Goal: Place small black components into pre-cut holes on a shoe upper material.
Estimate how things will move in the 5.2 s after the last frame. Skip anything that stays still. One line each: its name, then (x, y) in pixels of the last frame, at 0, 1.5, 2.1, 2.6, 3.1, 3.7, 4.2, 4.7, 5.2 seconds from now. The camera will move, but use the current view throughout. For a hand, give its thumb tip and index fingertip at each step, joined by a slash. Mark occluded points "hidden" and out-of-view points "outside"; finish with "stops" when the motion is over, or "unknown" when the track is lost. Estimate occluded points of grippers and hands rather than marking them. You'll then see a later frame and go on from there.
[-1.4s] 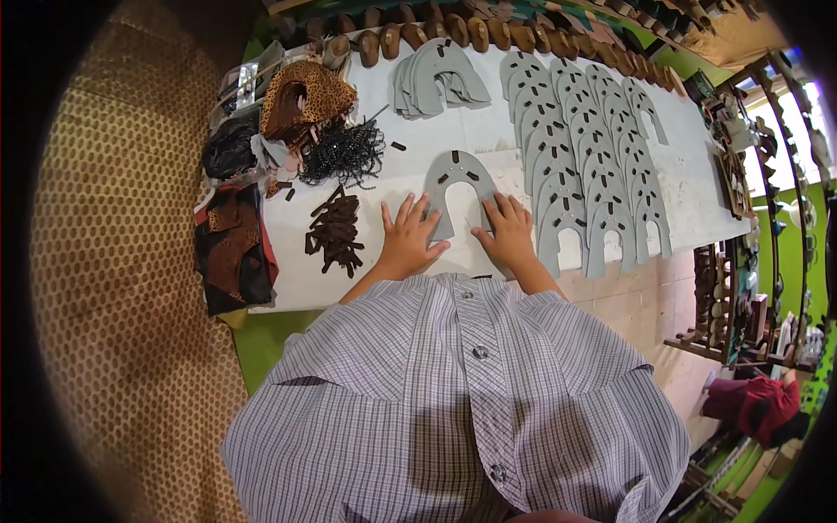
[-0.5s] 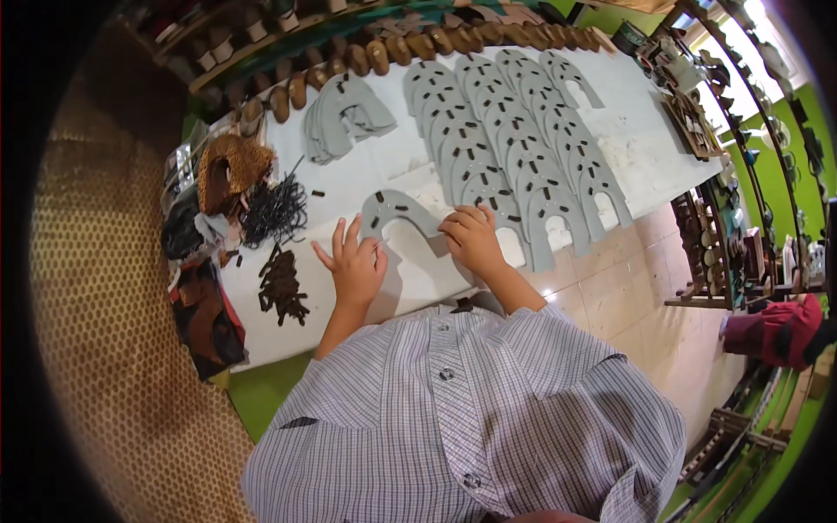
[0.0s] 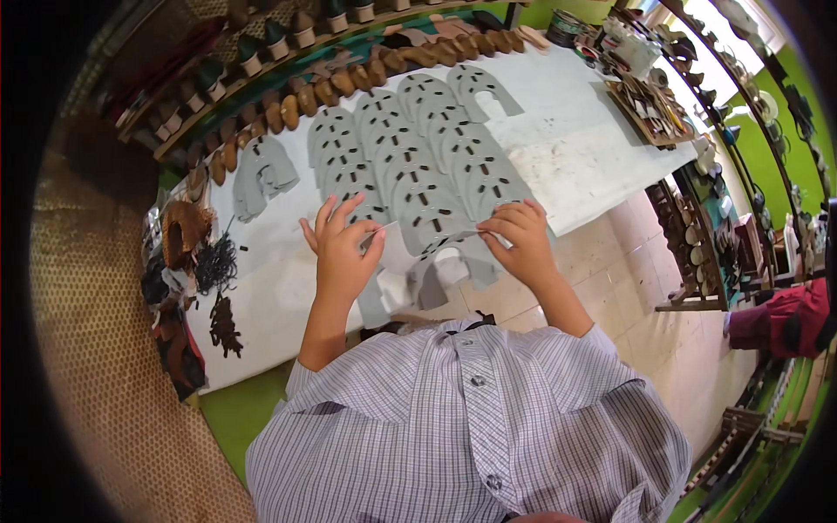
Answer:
grey U-shaped shoe upper: (438, 245) (491, 97) stops
grey U-shaped shoe upper: (259, 157) (259, 157) (259, 157) (259, 157) (259, 157) (261, 156) (248, 163) (264, 254) (278, 252)
left hand: (380, 236)/(374, 236) (497, 141)/(492, 139) (463, 210)/(452, 189) (346, 271)/(331, 258) (271, 233)/(266, 228) (267, 213)/(266, 207) (249, 203)/(248, 203) (278, 312)/(273, 312) (305, 286)/(285, 264)
right hand: (486, 236)/(482, 229) (532, 131)/(529, 128) (539, 175)/(540, 156) (475, 175)/(470, 162) (331, 198)/(328, 191) (306, 181)/(305, 175) (295, 172)/(296, 168) (323, 284)/(321, 276) (311, 286)/(305, 256)

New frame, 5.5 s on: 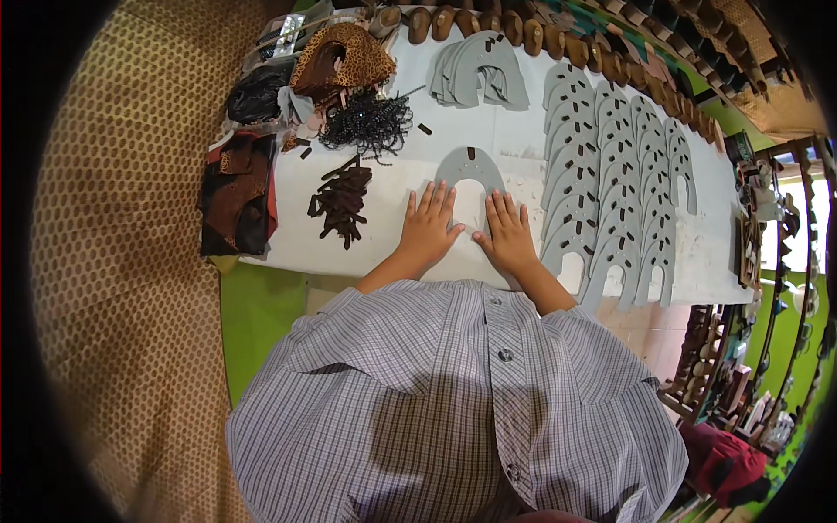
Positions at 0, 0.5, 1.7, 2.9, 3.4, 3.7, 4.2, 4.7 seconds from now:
small black strip: hidden hidden (365, 199) (470, 199) (480, 175) stops
right hand: (475, 235)/(491, 198) (475, 249)/(492, 214) (365, 205)/(367, 198) (478, 192)/(473, 191) (484, 176)/(484, 172) (483, 178)/(484, 175) (482, 192)/(483, 181) (480, 192)/(483, 181)

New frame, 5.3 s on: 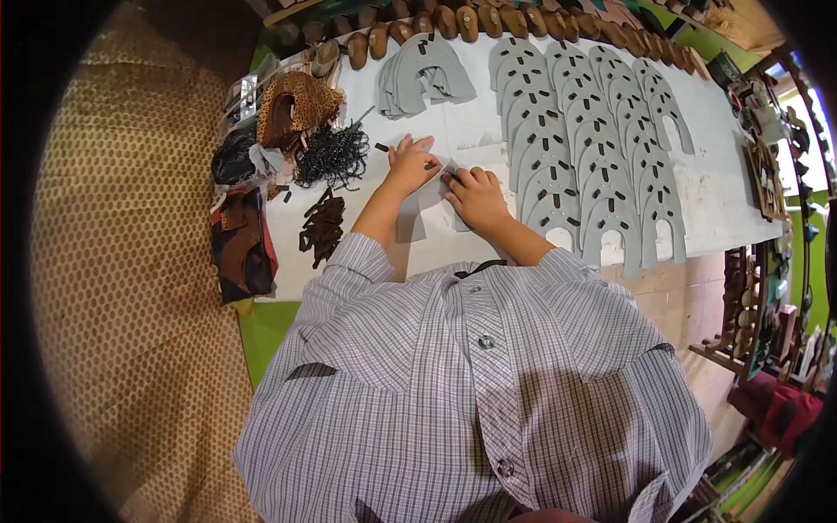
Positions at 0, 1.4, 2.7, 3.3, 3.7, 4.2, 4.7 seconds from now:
grey U-shaped shoe upper: (446, 170) (442, 167) (430, 166) stops
small black strip: hidden hidden hidden hidden hidden (351, 227) (377, 220)
left hand: (438, 172)/(435, 170) (427, 169)/(425, 170) (443, 208)/(429, 177) (443, 237)/(424, 204) (396, 251)/(372, 222) (347, 268)/(324, 246) (375, 225)/(372, 218)
right hand: (450, 197)/(449, 178) (451, 196)/(447, 178) (455, 199)/(454, 180) (464, 218)/(466, 203) (409, 225)/(411, 220) (357, 239)/(361, 235) (382, 226)/(387, 228)

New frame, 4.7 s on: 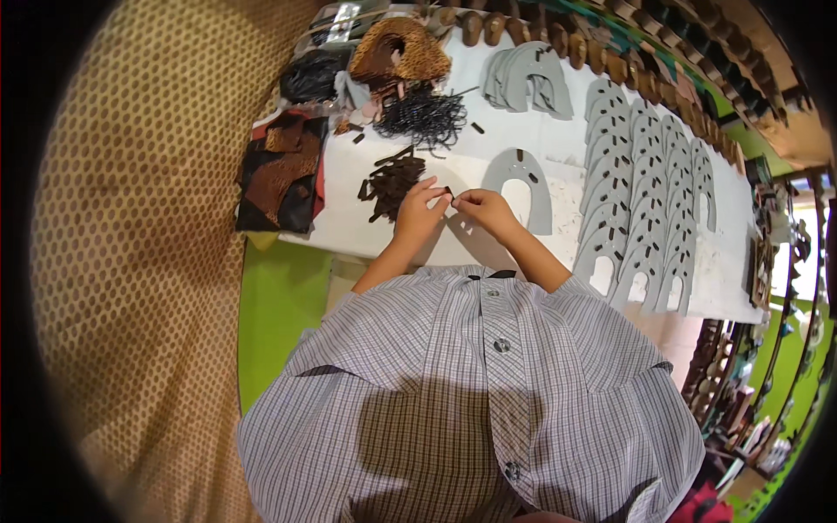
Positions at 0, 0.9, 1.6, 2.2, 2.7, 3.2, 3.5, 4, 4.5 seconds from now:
grey U-shaped shoe upper: (518, 165) (517, 165) (511, 166) (510, 165) (505, 173) (501, 176) (500, 177) (503, 170) (513, 164)
small black strip: (450, 195) (502, 172) (500, 174) (496, 174) hidden hidden hidden hidden (503, 172)
left hand: (447, 199)/(443, 191) (498, 178)/(492, 175) (498, 181)/(489, 179) (504, 190)/(500, 178) (505, 200)/(493, 189) (502, 203)/(488, 203) (501, 202)/(488, 201) (502, 198)/(486, 169) (503, 199)/(498, 172)
right hand: (457, 202)/(456, 205) (526, 171)/(531, 157) (510, 171)/(517, 162) (503, 174)/(508, 167) (503, 162)/(505, 169) (507, 176)/(506, 173) (508, 175)/(507, 171) (510, 165)/(515, 163) (506, 150)/(515, 155)

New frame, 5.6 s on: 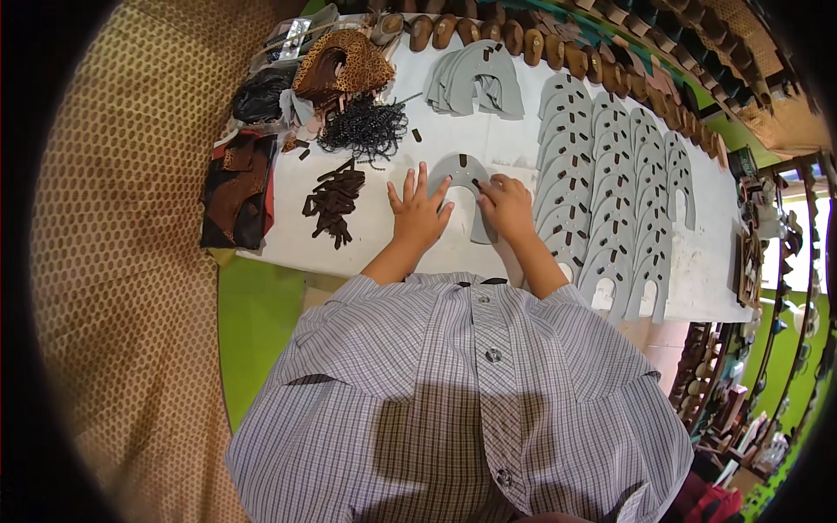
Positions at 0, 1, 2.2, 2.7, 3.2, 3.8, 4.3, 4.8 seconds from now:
grey U-shaped shoe upper: (462, 170) (461, 169) (478, 197) (621, 267) (685, 218) (683, 199) stops
small black strip: (479, 184) (476, 181) (493, 203) hidden hidden (687, 208) stops
small black strip: (447, 180) (446, 179) (462, 204) hidden hidden (677, 200) stops
left hand: (450, 206)/(448, 179) (450, 211)/(447, 183) (449, 211)/(447, 207) (613, 219)/(607, 215) (686, 180)/(684, 176) (661, 218)/(659, 218) (655, 236)/(660, 222) (647, 257)/(652, 230)
right hand: (485, 197)/(484, 183) (473, 239)/(483, 212) (519, 235)/(518, 229) (661, 261)/(662, 257) (722, 212)/(722, 208) (690, 234)/(687, 231) (673, 247)/(676, 237) (664, 256)/(673, 239)

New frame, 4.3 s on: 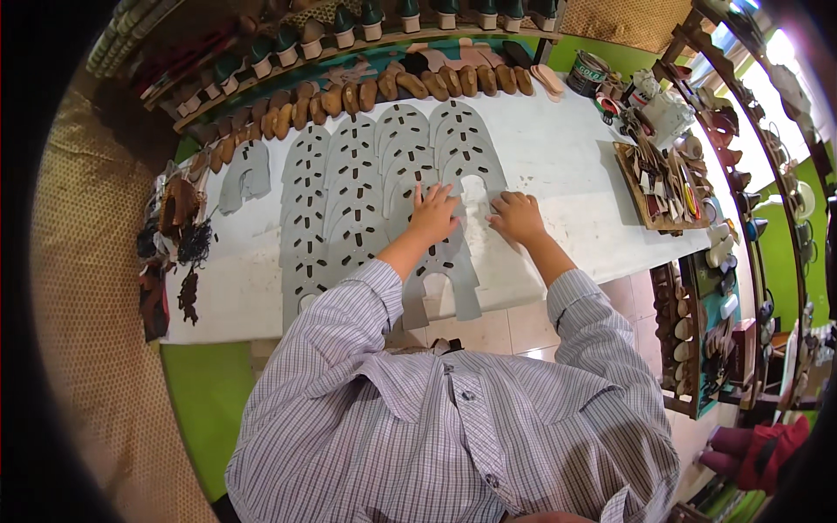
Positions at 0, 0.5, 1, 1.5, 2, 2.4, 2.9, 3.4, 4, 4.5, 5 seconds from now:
grey U-shaped shoe upper: (246, 161) (246, 161) (246, 161) (246, 161) (246, 161) (246, 161) (248, 159) (239, 173) (239, 243) (249, 241) (249, 241)
left hand: (456, 219)/(457, 202) (460, 246)/(454, 214) (394, 252)/(380, 225) (310, 268)/(295, 249) (265, 273)/(255, 253) (262, 253)/(253, 232) (244, 207)/(245, 203) (230, 204)/(229, 203) (245, 302)/(242, 293) (265, 283)/(252, 261) (264, 295)/(252, 273)
right hand: (489, 219)/(496, 205) (482, 234)/(492, 210) (406, 246)/(409, 221) (313, 279)/(312, 256) (271, 276)/(272, 254) (269, 237)/(272, 218) (280, 192)/(277, 181) (269, 188)/(270, 184) (271, 285)/(271, 273) (268, 280)/(272, 253) (273, 289)/(277, 262)

